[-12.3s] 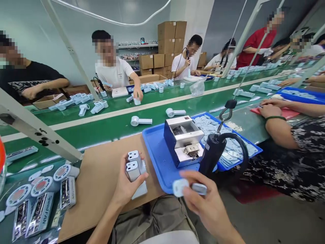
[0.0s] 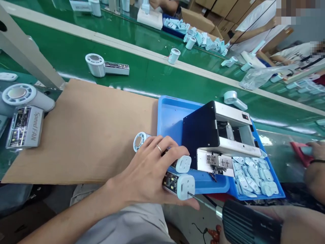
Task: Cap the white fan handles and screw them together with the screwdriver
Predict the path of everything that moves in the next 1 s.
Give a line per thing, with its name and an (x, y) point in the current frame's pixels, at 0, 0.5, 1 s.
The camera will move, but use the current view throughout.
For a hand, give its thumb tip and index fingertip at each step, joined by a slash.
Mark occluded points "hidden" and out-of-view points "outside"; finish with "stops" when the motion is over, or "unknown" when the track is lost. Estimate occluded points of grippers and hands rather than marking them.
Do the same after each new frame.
pair of white handheld fans: (174, 173) (161, 142) (171, 69)
pale blue handle end caps: (185, 178) (165, 143) hidden
left hand: (195, 191)/(186, 156) (162, 144)/(173, 128) (175, 82)/(180, 72)

